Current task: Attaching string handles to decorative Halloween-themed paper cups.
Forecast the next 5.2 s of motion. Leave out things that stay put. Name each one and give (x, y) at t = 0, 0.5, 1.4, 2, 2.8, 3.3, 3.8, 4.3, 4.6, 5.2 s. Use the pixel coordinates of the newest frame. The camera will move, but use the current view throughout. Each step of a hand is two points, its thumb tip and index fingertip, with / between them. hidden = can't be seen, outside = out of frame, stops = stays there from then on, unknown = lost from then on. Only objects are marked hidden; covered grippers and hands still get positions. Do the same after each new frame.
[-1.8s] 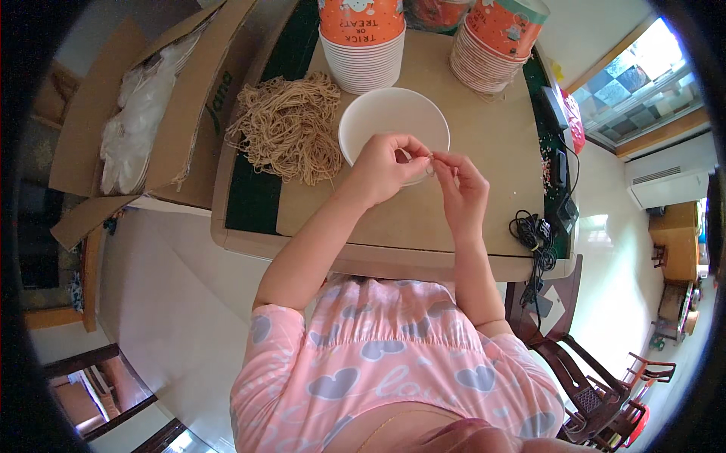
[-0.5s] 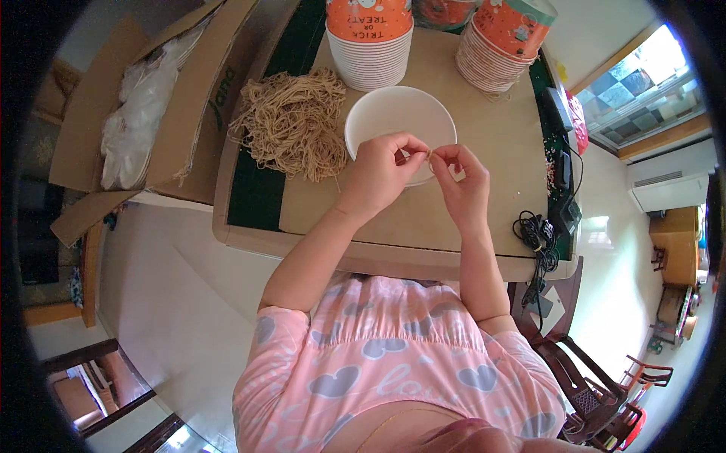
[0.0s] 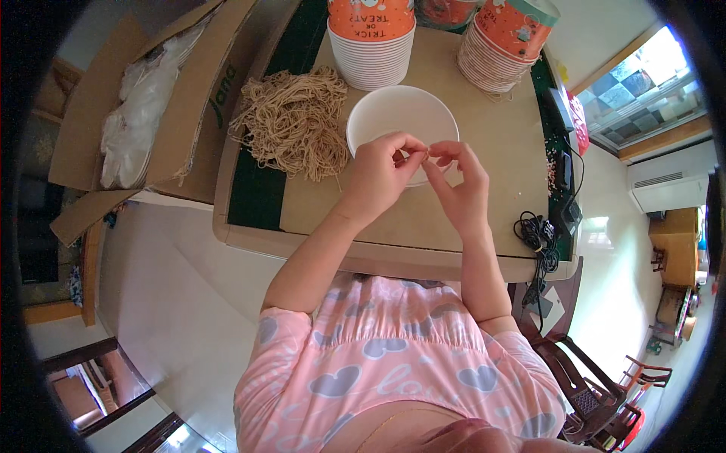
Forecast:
orange Halloween paper cup: (403, 127) (402, 127) (406, 131) (406, 130) (408, 133) (407, 132) (403, 135) (404, 137) (401, 135) (402, 189)
piece of tan twine: (428, 154) (420, 152) (420, 149) (418, 152) (419, 148) (420, 145) (438, 158) (450, 171) (454, 171) (407, 112)
left hand: (420, 155)/(420, 149) (414, 151)/(414, 146) (414, 150)/(413, 146) (413, 148)/(413, 147) (412, 148)/(412, 147) (411, 139)/(406, 138) (434, 160)/(426, 165) (451, 145)/(452, 161) (457, 139)/(456, 157) (337, 74)/(355, 80)
right hand: (430, 161)/(437, 150) (424, 160)/(432, 155) (423, 158)/(429, 155) (422, 160)/(427, 159) (422, 156)/(427, 154) (422, 155)/(426, 149) (442, 163)/(447, 157) (447, 184)/(452, 180) (448, 182)/(454, 179) (453, 166)/(452, 155)

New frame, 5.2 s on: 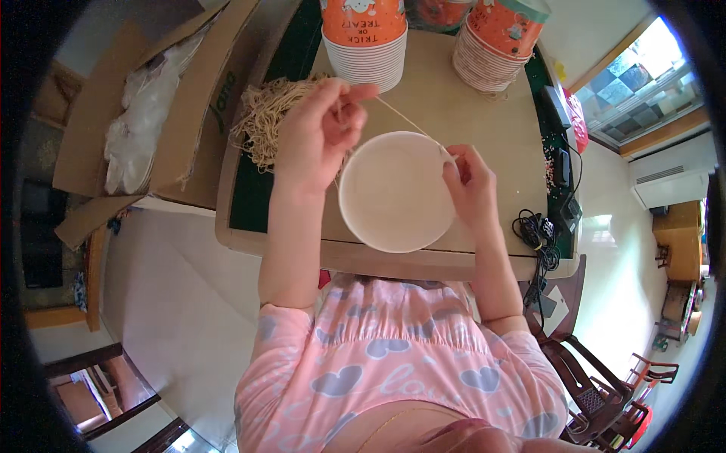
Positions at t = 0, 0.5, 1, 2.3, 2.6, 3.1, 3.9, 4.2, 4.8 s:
orange Halloween paper cup: (398, 190) (419, 136) (423, 128) (408, 117) (409, 115) (409, 115) (422, 117) (420, 116) (404, 114)
piece of tan twine: (399, 114) (401, 198) (457, 187) (424, 160) (417, 173) (418, 172) (440, 163) (440, 163) (426, 149)
left hand: (329, 80)/(347, 86) (372, 147)/(399, 145) (447, 177)/(450, 162) (420, 150)/(419, 142) (419, 150)/(420, 141) (421, 148)/(422, 142) (440, 162)/(427, 166) (440, 157)/(427, 161) (418, 141)/(422, 138)
right hand: (448, 167)/(447, 156) (437, 112)/(434, 93) (501, 197)/(492, 185) (435, 164)/(438, 153) (436, 163)/(439, 149) (438, 166)/(438, 152) (443, 177)/(450, 167) (442, 172)/(445, 169) (431, 154)/(436, 153)

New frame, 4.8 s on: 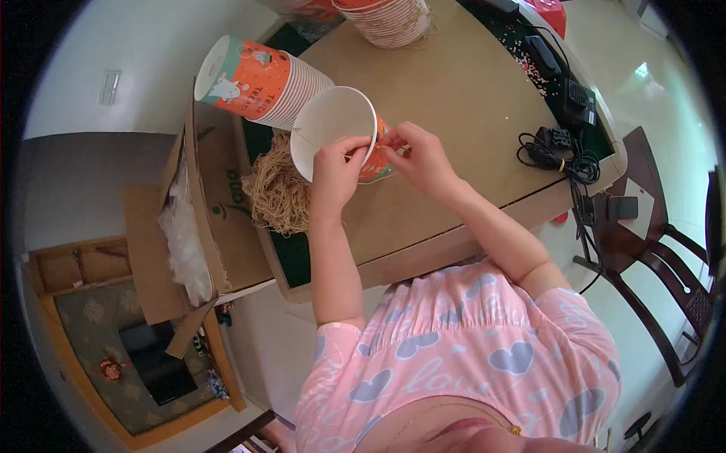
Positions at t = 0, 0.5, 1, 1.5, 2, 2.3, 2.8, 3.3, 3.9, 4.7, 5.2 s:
orange Halloween paper cup: (339, 133) (341, 139) (334, 141) (336, 150) (346, 136) (346, 149) (345, 145) (340, 147) (340, 151) (344, 168) (356, 181)
piece of tan twine: (378, 147) (379, 147) (373, 145) (375, 157) (381, 162) (393, 161) (391, 148) (390, 150) (385, 161) (382, 165) (394, 177)
left hand: (364, 147)/(368, 140) (370, 148)/(374, 143) (373, 158)/(365, 149) (303, 161)/(297, 159) (389, 169)/(375, 165) (396, 175)/(388, 169) (397, 156)/(394, 154) (394, 156)/(393, 157) (374, 193)/(366, 190) (371, 209)/(365, 200) (367, 186)/(367, 176)
right hand: (385, 149)/(389, 143) (385, 148)/(387, 141) (376, 147)/(376, 140) (378, 150)/(377, 144) (386, 157)/(388, 150) (395, 157)/(393, 153) (395, 149)/(389, 146) (394, 146)/(385, 134) (386, 135)/(389, 135) (379, 139)/(383, 138) (389, 164)/(390, 159)

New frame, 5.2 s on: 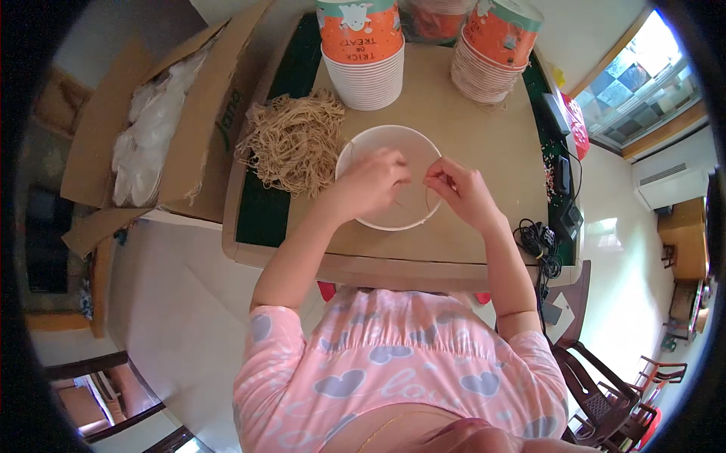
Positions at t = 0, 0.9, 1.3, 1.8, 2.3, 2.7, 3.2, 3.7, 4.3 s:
orange Halloween paper cup: (389, 178) (390, 169) (389, 170) (385, 167) stops
piece of tan twine: (425, 195) (433, 187) (427, 183) (418, 184) (419, 179) (422, 179) (420, 181) (408, 185) (401, 175)
left hand: (395, 188)/(398, 180) (411, 201)/(426, 196) (427, 194)/(420, 193) (414, 174)/(417, 185) (413, 177)/(417, 182) (413, 184)/(416, 180) (413, 182)/(415, 177) (397, 179)/(397, 175) (395, 178)/(395, 174)
right hand: (431, 182)/(433, 179) (439, 173)/(438, 177) (427, 182)/(426, 182) (420, 186)/(426, 182) (421, 187)/(422, 177) (423, 184)/(427, 182) (424, 184)/(430, 181) (412, 193)/(419, 183) (406, 182)/(412, 175)

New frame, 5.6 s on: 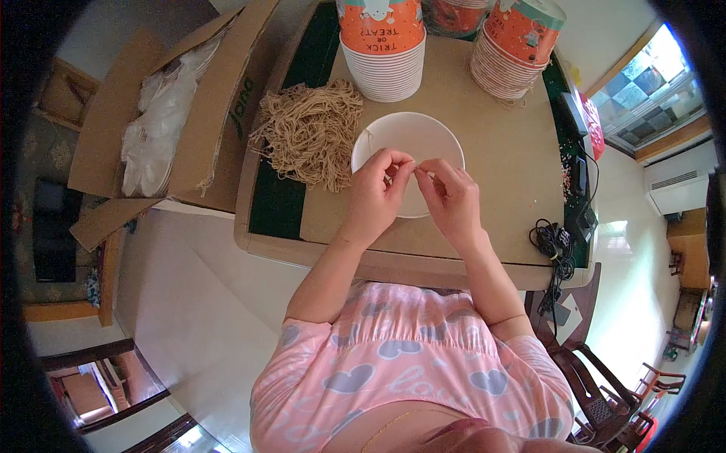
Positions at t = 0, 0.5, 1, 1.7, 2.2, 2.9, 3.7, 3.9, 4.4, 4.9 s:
orange Halloween paper cup: (408, 156) (408, 156) (409, 156) (417, 174) (419, 207) (426, 202) (434, 249) (474, 180) (527, 16) (519, 20)
piece of tan twine: (415, 166) (411, 168) (413, 165) (440, 156) (454, 144) (436, 168) (420, 189) hidden hidden hidden
left hand: (411, 166)/(406, 165) (406, 159)/(403, 158) (404, 160)/(400, 157) (412, 135)/(416, 147) (437, 141)/(435, 147) (391, 189)/(394, 179) (390, 181)/(394, 195) (382, 181)/(381, 173) (261, 400)/(272, 410) (286, 448)/(300, 452)
right hand: (420, 175)/(424, 173) (423, 174)/(423, 173) (421, 172)/(423, 162) (466, 190)/(472, 187) (461, 156)/(459, 147) (452, 167)/(448, 162) (460, 200)/(444, 187) (522, 150)/(511, 118) (555, 13)/outside (434, 239)/(430, 236)

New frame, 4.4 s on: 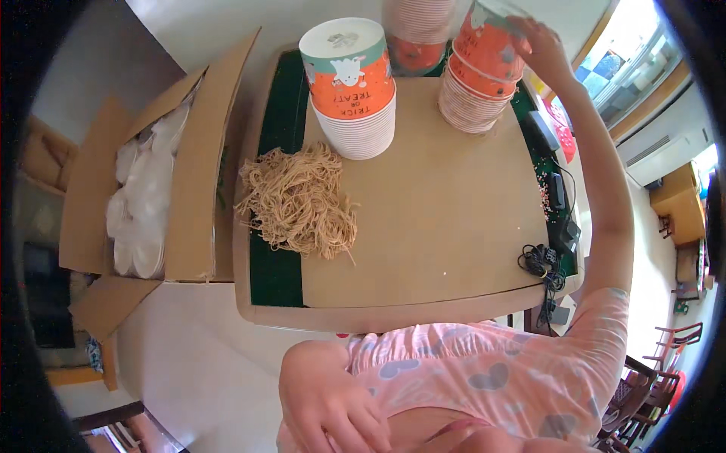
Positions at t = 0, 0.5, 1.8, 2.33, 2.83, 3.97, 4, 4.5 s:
stack of Halloween paper cups: (351, 89) (351, 89) (351, 89) (351, 89) (349, 91) (386, 109) (388, 97) (340, 92)
orange Halloween paper cup: hidden hidden hidden hidden hidden outside outside (471, 169)
orange Halloween paper cup: hidden hidden hidden (342, 68) (343, 60) outside outside (391, 188)
left hand: outside outside (375, 309)/(379, 298) (318, 151)/(318, 139) (306, 81)/(303, 78) (439, 161)/(433, 120) (429, 145)/(418, 105) (338, 71)/(320, 42)
right hand: (517, 39)/(509, 16) (430, 285)/(425, 282) (512, 226)/(523, 238) (450, 120)/(441, 96) (397, 114)/(393, 74) outside outside (515, 140)/(523, 143)

